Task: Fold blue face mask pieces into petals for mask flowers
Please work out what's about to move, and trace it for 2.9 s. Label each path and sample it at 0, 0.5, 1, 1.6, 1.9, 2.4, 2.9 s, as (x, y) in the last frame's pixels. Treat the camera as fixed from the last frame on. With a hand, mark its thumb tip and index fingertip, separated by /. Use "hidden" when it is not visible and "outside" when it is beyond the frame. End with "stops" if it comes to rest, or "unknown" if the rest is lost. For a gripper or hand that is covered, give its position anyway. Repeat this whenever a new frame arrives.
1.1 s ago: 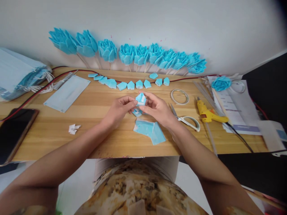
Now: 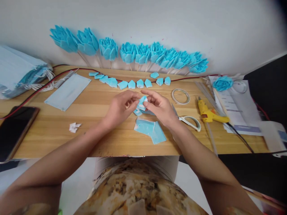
left hand: (139, 101)/(140, 101) (140, 102)/(138, 106) (141, 103)/(137, 107) (139, 102)/(139, 103) (140, 99)/(136, 108) (141, 103)/(138, 108) (139, 102)/(136, 107)

